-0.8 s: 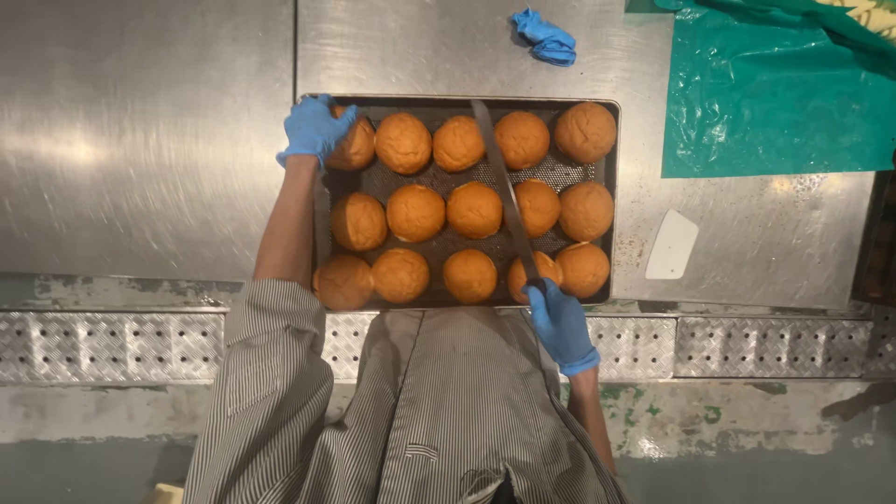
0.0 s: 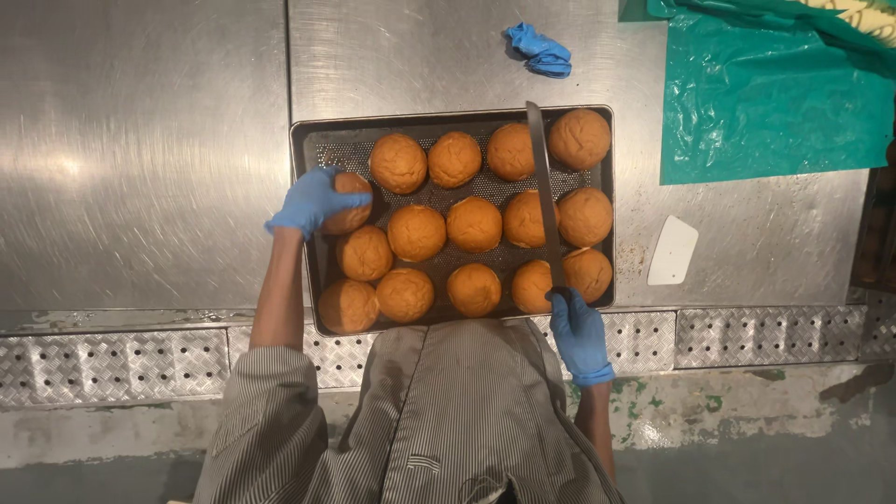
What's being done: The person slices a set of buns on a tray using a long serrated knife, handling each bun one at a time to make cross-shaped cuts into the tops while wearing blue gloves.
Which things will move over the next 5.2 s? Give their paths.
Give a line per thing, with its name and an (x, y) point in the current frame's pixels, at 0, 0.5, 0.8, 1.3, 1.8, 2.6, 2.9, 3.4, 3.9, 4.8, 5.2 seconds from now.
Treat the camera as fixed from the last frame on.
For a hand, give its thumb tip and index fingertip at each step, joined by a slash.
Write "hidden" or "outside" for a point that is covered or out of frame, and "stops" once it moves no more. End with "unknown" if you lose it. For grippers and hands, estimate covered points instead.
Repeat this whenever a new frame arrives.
round golden bun: (344, 202) (409, 205) (536, 236) (548, 246) (542, 208) (553, 199) (539, 175) (586, 198) (535, 127) (606, 197) (600, 192)
long serrated knife: (546, 203) (538, 195) (691, 184) (745, 187) (552, 192) (562, 167) (541, 206) (570, 140) (567, 260) (631, 169) (617, 170)
left hand: (365, 194)/(338, 168) (353, 172)/(403, 162) (498, 210)/(532, 201) (515, 221)/(552, 218) (492, 193)/(542, 164) (505, 184)/(550, 160) (494, 161)/(541, 136) (545, 168)/(596, 157) (483, 115)/(542, 97) (560, 168)/(615, 162) (558, 166)/(611, 153)
right hand: (555, 296)/(552, 291) (556, 294)/(551, 287) (590, 289)/(574, 282) (637, 276)/(622, 267) (563, 316)/(565, 305) (568, 302)/(570, 293) (561, 320)/(568, 311) (570, 295)/(575, 291) (599, 356)/(599, 347) (601, 302)/(604, 284) (594, 302)/(594, 290)

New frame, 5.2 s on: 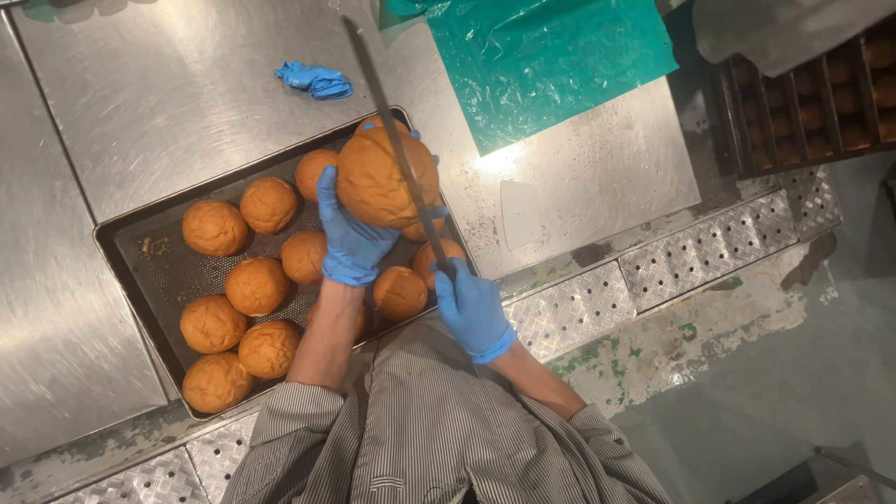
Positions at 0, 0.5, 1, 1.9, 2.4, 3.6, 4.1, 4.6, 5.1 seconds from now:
round golden bun: (386, 176) (395, 179) (381, 172) (252, 162) (361, 153) (386, 164) (386, 166) (394, 171) (197, 213)
long serrated knife: (399, 151) (390, 124) (367, 123) (385, 242) (463, 261) (394, 126) (384, 124) (375, 122) (328, 267)
left hand: (324, 169)/(383, 139) (334, 163)/(386, 138) (315, 163)/(372, 136) (175, 173)/(241, 118) (289, 156)/(333, 122) (323, 157)/(356, 122) (327, 156)/(363, 119) (333, 164)/(372, 132) (147, 248)/(177, 210)
right hand: (439, 276)/(440, 265) (435, 252)/(438, 245) (427, 254)/(431, 247) (462, 305)/(465, 291) (467, 272)/(461, 261) (439, 256)/(444, 250) (431, 252)/(439, 247) (424, 252)/(434, 242) (407, 308)/(416, 299)

